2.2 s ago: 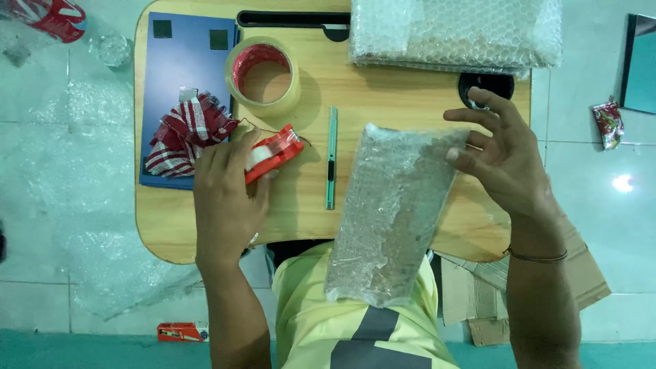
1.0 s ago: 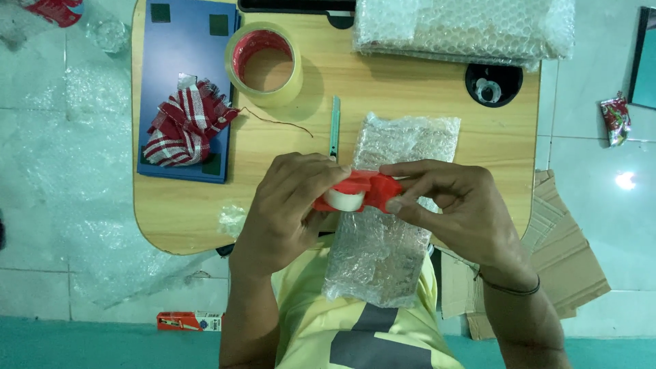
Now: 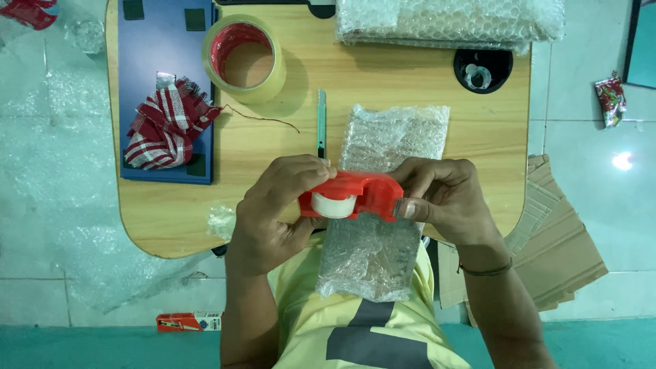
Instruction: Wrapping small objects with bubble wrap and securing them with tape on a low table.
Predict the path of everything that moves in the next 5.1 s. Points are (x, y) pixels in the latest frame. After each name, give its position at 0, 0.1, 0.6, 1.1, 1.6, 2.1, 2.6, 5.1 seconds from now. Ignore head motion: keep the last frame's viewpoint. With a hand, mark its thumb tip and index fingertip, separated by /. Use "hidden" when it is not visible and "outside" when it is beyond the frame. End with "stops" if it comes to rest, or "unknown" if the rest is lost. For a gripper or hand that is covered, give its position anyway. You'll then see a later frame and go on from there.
red tape dispenser: (351, 196) (351, 196) (351, 194) (276, 174) (260, 156) stops
flat bubble-wrapped package: (381, 210) (381, 210) (381, 210) (381, 210) (381, 210) (381, 210) (381, 210) (398, 220)
left hand: (330, 203)/(324, 176) (333, 205)/(323, 175) (335, 207)/(321, 169) (277, 187)/(233, 146) (266, 172)/(233, 133) (394, 227)/(379, 173) (397, 194)/(394, 201) unknown
right hand: (404, 209)/(406, 205) (402, 209)/(405, 204) (403, 202)/(406, 202) (478, 192)/(460, 196) (512, 190)/(457, 190) (421, 202)/(412, 191) (416, 213)/(435, 130) (467, 230)/(511, 215)

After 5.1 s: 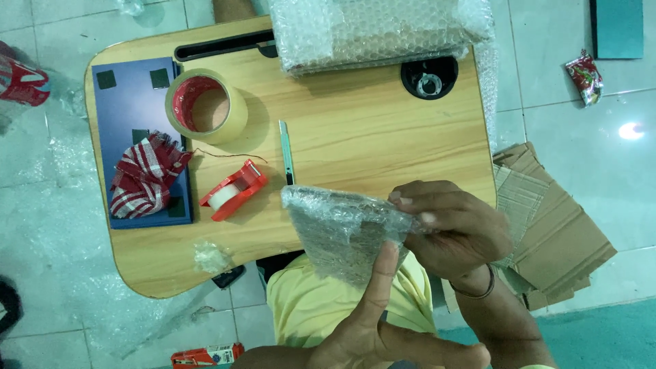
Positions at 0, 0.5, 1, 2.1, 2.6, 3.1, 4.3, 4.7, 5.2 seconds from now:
red tape dispenser: (234, 190) (234, 190) (234, 190) (234, 190) (234, 190) (234, 190) (301, 257) (298, 249) (304, 250)
flat bubble-wrapped package: (351, 232) (352, 229) (356, 223) (350, 220) (352, 220) (351, 218) (334, 211) stops
right hand: (394, 234)/(424, 216) (407, 217)/(403, 203) (405, 193)/(407, 186) (382, 222)/(402, 168) (379, 200)/(382, 171) (377, 203)/(375, 172) (320, 309)/(330, 242) (307, 287)/(322, 234) (328, 277)/(339, 266)

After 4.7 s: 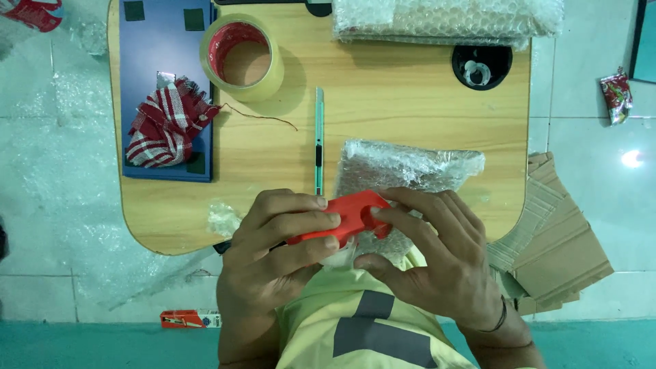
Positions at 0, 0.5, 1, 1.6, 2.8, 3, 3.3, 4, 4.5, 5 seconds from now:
red tape dispenser: (340, 223) (346, 225) (338, 240) (342, 250) (259, 169) (263, 163) stops
flat bubble-wrapped package: (400, 187) (400, 187) (400, 187) (400, 187) (400, 187) (400, 187) (400, 187) (385, 205) (391, 202) (393, 200)
left hand: (341, 260)/(334, 241) (327, 251)/(329, 234) (309, 256)/(306, 244) (332, 273)/(311, 257) (276, 184)/(230, 153) (279, 183)/(240, 152) (375, 249)/(366, 196) (334, 203)/(340, 144) (402, 188)/(387, 122) (406, 166)/(383, 119)
right hand: (354, 263)/(376, 211) (375, 256)/(386, 247) (397, 259)/(397, 252) (393, 266)/(399, 252) (434, 248)/(410, 224) (422, 241)/(409, 226) (390, 232)/(387, 217) (400, 149)/(412, 91) (397, 146)/(393, 124) (401, 147)/(402, 125)

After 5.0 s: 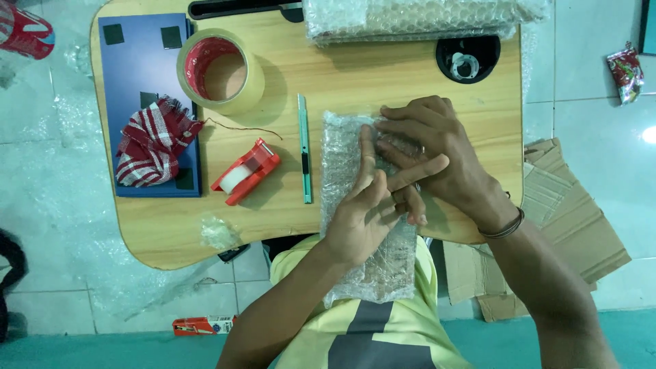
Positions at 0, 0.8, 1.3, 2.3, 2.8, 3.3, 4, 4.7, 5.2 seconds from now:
flat bubble-wrapped package: (371, 207) (373, 209) (375, 212) (371, 213) (366, 213) (365, 211) (369, 192) (402, 176) (420, 179)
left hand: (378, 173)/(359, 123) (393, 192)/(370, 139) (354, 144)/(373, 119) (377, 177)/(364, 140) (375, 192)/(365, 155) (370, 205)/(368, 170) (358, 274)/(345, 240) (367, 262)/(337, 188) (357, 266)/(344, 187)
right hand: (380, 150)/(379, 128) (377, 150)/(370, 119) (377, 151)/(376, 128) (374, 155)/(375, 107) (379, 146)/(371, 116) (377, 147)/(371, 114) (414, 128)/(410, 97) (483, 143)/(491, 115) (501, 229)/(560, 112)

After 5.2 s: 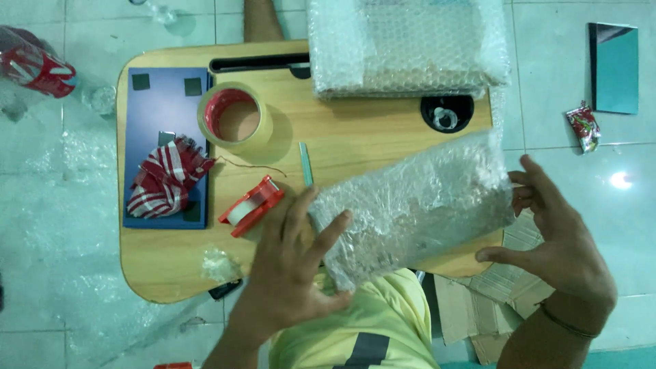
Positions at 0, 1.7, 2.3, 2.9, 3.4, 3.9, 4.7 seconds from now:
flat bubble-wrapped package: (412, 210) (235, 111) hidden hidden hidden hidden hidden
loose bubble wrap sheet: (77, 236) (77, 236) (77, 236) (77, 236) outside outside outside
left hand: (356, 292)/(348, 215) outside (56, 288)/(32, 270) (11, 307)/outside outside outside outside
right hand: (485, 257)/(523, 156) (153, 223)/(160, 227) (91, 357)/(96, 338) (104, 295)/(140, 254) (72, 322)/(85, 303) (79, 301)/(108, 304) (102, 295)/(86, 320)

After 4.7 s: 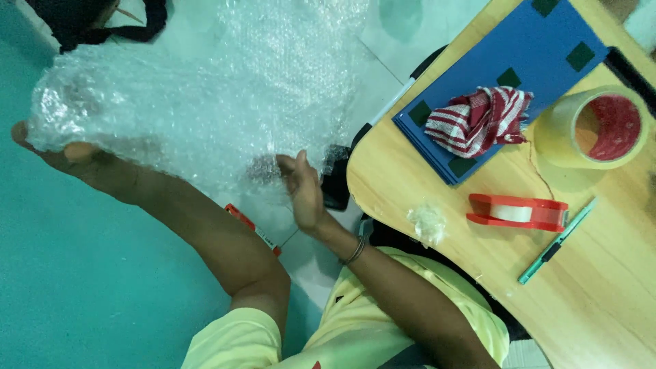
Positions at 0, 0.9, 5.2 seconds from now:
loose bubble wrap sheet: (184, 115) (581, 276) (621, 276)
left hand: (159, 155)/(176, 124) (604, 148)/(632, 189) outside
right hand: (309, 155)/(276, 159) outside outside

